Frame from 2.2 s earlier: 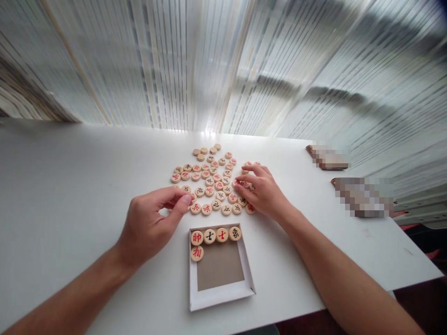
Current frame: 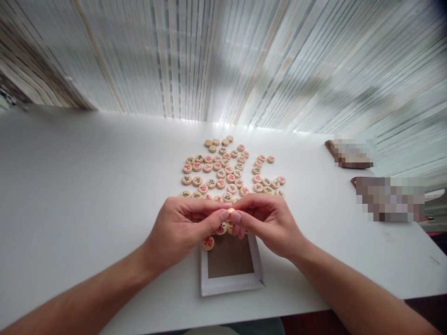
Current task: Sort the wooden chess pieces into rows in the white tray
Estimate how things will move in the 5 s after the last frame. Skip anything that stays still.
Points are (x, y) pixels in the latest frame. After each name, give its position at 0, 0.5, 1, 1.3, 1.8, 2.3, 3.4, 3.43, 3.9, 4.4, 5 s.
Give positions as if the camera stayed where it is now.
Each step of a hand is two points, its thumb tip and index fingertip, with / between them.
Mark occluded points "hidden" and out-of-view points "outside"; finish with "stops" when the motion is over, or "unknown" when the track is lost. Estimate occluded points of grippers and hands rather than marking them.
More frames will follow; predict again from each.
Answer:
wooden chess piece with red 相 character: (230, 214) (231, 211) (232, 212) (234, 215) (234, 218) (235, 225) (237, 227) (237, 225) (238, 225) (238, 224) (237, 218)
left hand: (231, 215)/(237, 210) (232, 217)/(239, 201) (235, 225)/(239, 200) (231, 227)/(245, 205) (230, 227)/(241, 209) (233, 232)/(244, 225) (235, 234)/(245, 225) (235, 234)/(245, 225) (235, 234)/(248, 223) (233, 234)/(248, 220) (230, 227)/(245, 210)
right hand: (226, 226)/(227, 215) (233, 214)/(233, 208) (233, 226)/(234, 210) (229, 239)/(234, 214) (230, 241)/(236, 220) (228, 233)/(243, 230) (230, 238)/(242, 231) (230, 239)/(242, 231) (235, 241)/(244, 233) (234, 250)/(241, 232) (236, 225)/(234, 221)

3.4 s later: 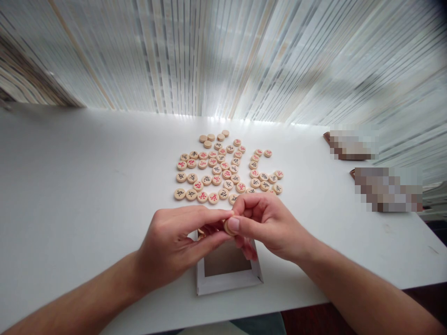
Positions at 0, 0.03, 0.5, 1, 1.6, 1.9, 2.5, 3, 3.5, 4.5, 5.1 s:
wooden chess piece with red 相 character: (230, 226) (231, 224) (231, 224) (232, 223) (230, 217) (226, 208) (226, 207) (227, 208) (225, 207) (225, 211) (225, 206)
left hand: (229, 233)/(240, 224) (229, 233)/(239, 224) (229, 234)/(242, 222) (227, 234)/(242, 219) (224, 226)/(239, 208) (219, 215)/(225, 201) (219, 216)/(223, 204) (219, 216)/(227, 201) (221, 217)/(222, 201) (223, 220)/(233, 199) (220, 215)/(234, 198)
right hand: (223, 239)/(237, 231) (223, 240)/(236, 231) (228, 242)/(238, 232) (227, 252)/(235, 231) (229, 225)/(227, 220) (230, 215)/(218, 209) (231, 213)/(222, 201) (228, 211)/(222, 198) (226, 218)/(223, 198) (226, 218)/(227, 207) (228, 210)/(228, 205)

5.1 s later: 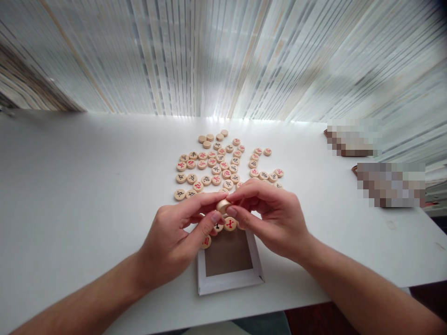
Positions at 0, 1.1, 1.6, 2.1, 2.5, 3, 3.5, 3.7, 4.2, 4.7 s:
wooden chess piece with red 相 character: (223, 207) (228, 215) (225, 211) (226, 215) (226, 214) (225, 213) (225, 212) (224, 211) (230, 222) (228, 220)
left hand: (219, 216)/(233, 199) (224, 225)/(238, 207) (226, 219)/(231, 203) (222, 220)/(233, 206) (225, 227)/(244, 216) (224, 222)/(235, 218) (223, 223)/(232, 202) (226, 222)/(228, 202) (226, 228)/(240, 216) (229, 230)/(236, 213)
right hand: (226, 211)/(226, 206) (222, 220)/(232, 222) (223, 234)/(225, 217) (214, 234)/(221, 232) (216, 230)/(228, 235) (218, 226)/(214, 223) (232, 210)/(215, 205) (228, 220)/(212, 206) (219, 244)/(223, 226) (230, 218)/(226, 224)

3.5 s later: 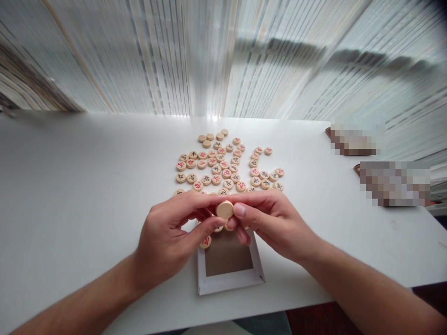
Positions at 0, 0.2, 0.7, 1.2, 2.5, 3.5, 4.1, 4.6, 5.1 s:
wooden chess piece with red 相 character: (225, 210) (224, 209) (230, 221) (228, 218) (225, 217) (224, 222) (223, 222) (215, 238) (205, 243)
left hand: (223, 222)/(232, 200) (226, 221)/(228, 201) (226, 227)/(240, 215) (229, 229)/(236, 211) (228, 228)/(227, 210) (234, 237)/(224, 220) (223, 214)/(221, 197) (203, 188)/(209, 192) (201, 189)/(211, 199)
right hand: (232, 208)/(215, 203) (228, 219)/(212, 205) (219, 243)/(223, 225) (230, 216)/(226, 223) (226, 239)/(221, 207) (224, 237)/(225, 220) (223, 229)/(220, 225) (221, 243)/(220, 242) (211, 245)/(215, 249)

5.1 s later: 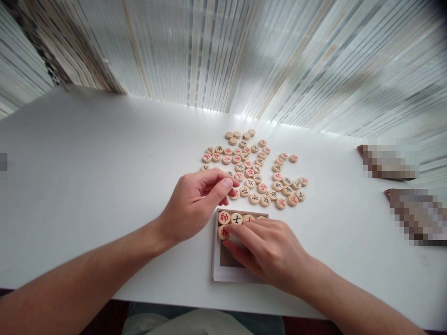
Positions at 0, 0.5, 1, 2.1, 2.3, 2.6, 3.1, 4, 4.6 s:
left hand: (233, 180)/(241, 192) (234, 181)/(240, 192) (221, 166)/(228, 177) (212, 162)/(213, 167) (214, 163)/(214, 169) (214, 163)/(213, 169) (211, 162)/(211, 168) (202, 159)/(201, 164) (200, 159)/(199, 164)
right hand: (231, 236)/(232, 241) (229, 236)/(229, 240) (271, 186)/(273, 193) (291, 161)/(291, 176) (291, 161)/(291, 174) (291, 162)/(291, 175) (289, 162)/(289, 175) (313, 152)/(307, 164) (299, 156)/(298, 169)

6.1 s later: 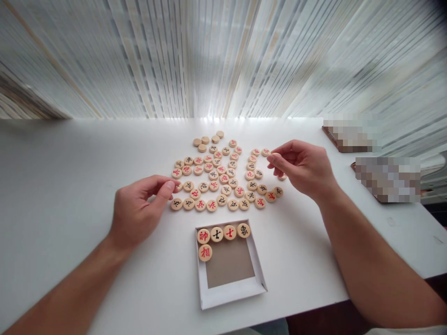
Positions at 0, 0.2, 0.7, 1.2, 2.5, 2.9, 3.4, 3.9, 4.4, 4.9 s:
left hand: (171, 183)/(176, 185) (180, 187)/(184, 190) (220, 178)/(218, 178) (223, 182)/(216, 181) (214, 187)/(221, 176) (213, 184)/(219, 179) (219, 192)/(220, 178) (215, 186)/(216, 177) (218, 191)/(217, 177) (218, 193)/(219, 183)
right hand: (265, 158)/(275, 160) (252, 169)/(247, 173) (209, 187)/(213, 176) (210, 185)/(216, 185) (214, 182)/(216, 186) (208, 193)/(217, 190) (211, 187)/(213, 188) (211, 193)/(210, 184) (210, 195)/(213, 183) (208, 192)/(218, 192)

